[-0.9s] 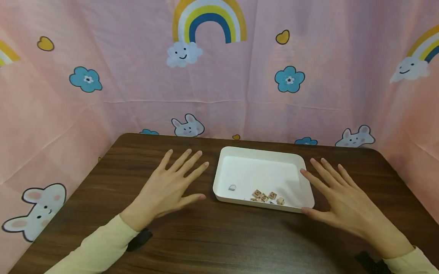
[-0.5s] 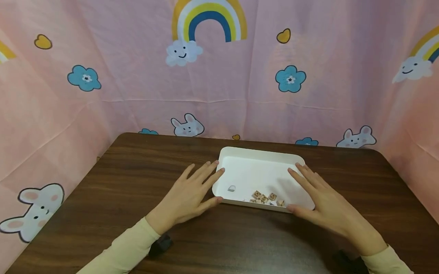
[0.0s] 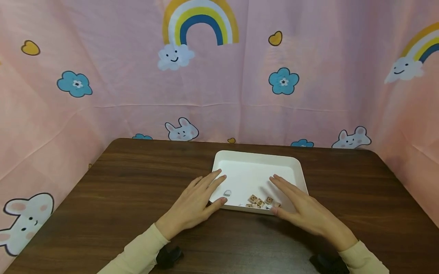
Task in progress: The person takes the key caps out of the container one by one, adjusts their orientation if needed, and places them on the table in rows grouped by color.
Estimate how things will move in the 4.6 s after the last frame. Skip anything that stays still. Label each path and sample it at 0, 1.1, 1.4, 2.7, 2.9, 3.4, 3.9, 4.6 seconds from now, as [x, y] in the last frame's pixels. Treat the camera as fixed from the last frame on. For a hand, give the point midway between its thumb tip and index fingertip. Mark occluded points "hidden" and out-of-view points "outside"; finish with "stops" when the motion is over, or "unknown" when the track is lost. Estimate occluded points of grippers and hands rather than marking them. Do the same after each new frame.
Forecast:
cream key cap: [270, 200] [270, 200] [270, 201] [255, 209] [240, 221] [228, 221] [228, 221] [225, 220]
right hand: [264, 193] [262, 197] [264, 198] [245, 211] [234, 227] [220, 224] [220, 224] [218, 219]

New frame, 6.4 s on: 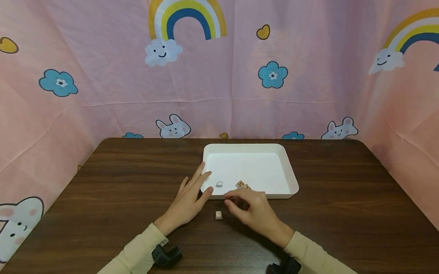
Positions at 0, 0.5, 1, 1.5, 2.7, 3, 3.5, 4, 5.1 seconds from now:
right hand: [219, 199] [240, 178] [240, 180] [240, 183] [239, 190] [239, 189] [241, 188] [242, 189] [243, 194]

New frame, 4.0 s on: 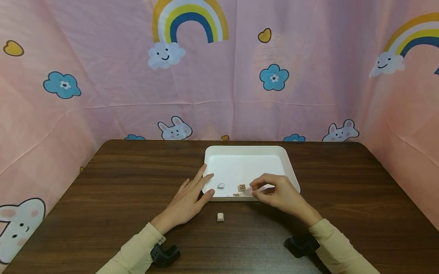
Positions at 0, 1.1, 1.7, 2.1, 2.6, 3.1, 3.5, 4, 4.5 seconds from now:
cream key cap: [254, 189] [251, 192] [242, 202] [236, 212] [234, 214] stops
right hand: [244, 191] [245, 196] [237, 205] [229, 215] [228, 217] [227, 219] [226, 219] [226, 218] [228, 213]

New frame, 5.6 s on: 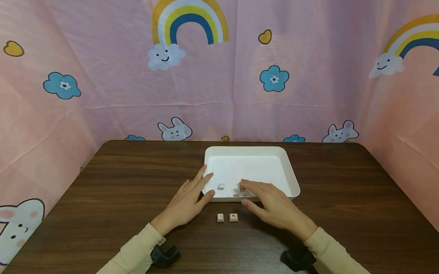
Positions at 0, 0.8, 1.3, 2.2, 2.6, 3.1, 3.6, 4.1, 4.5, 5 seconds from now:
cream key cap: [242, 195] [242, 195] [245, 195] [246, 194] [247, 195] [250, 195] stops
cream key cap: [242, 187] [237, 195] stops
right hand: [234, 192] [234, 199] [238, 200] [239, 200] [241, 196] stops

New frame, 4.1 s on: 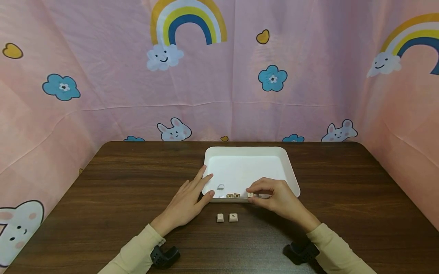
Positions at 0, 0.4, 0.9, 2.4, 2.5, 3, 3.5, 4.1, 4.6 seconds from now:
cream key cap: [250, 194] [250, 195] [251, 194] [254, 201] [252, 204] [250, 212] [249, 215] stops
right hand: [241, 196] [240, 195] [242, 195] [245, 203] [244, 206] [241, 214] [239, 216] stops

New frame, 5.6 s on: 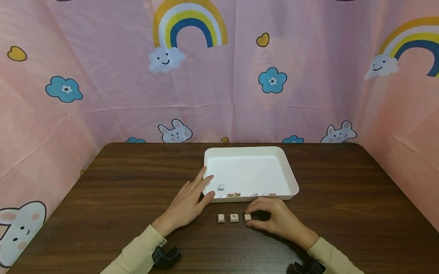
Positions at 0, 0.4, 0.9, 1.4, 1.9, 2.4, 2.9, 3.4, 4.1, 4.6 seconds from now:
cream key cap: [237, 195] [237, 195] [237, 195] [237, 195] [237, 195] [237, 195] [237, 195] [241, 194] [246, 193] [248, 193]
right hand: [238, 218] [238, 219] [236, 214] [238, 200] [234, 196] [227, 201] [227, 204] [229, 202] [235, 196] [238, 193]

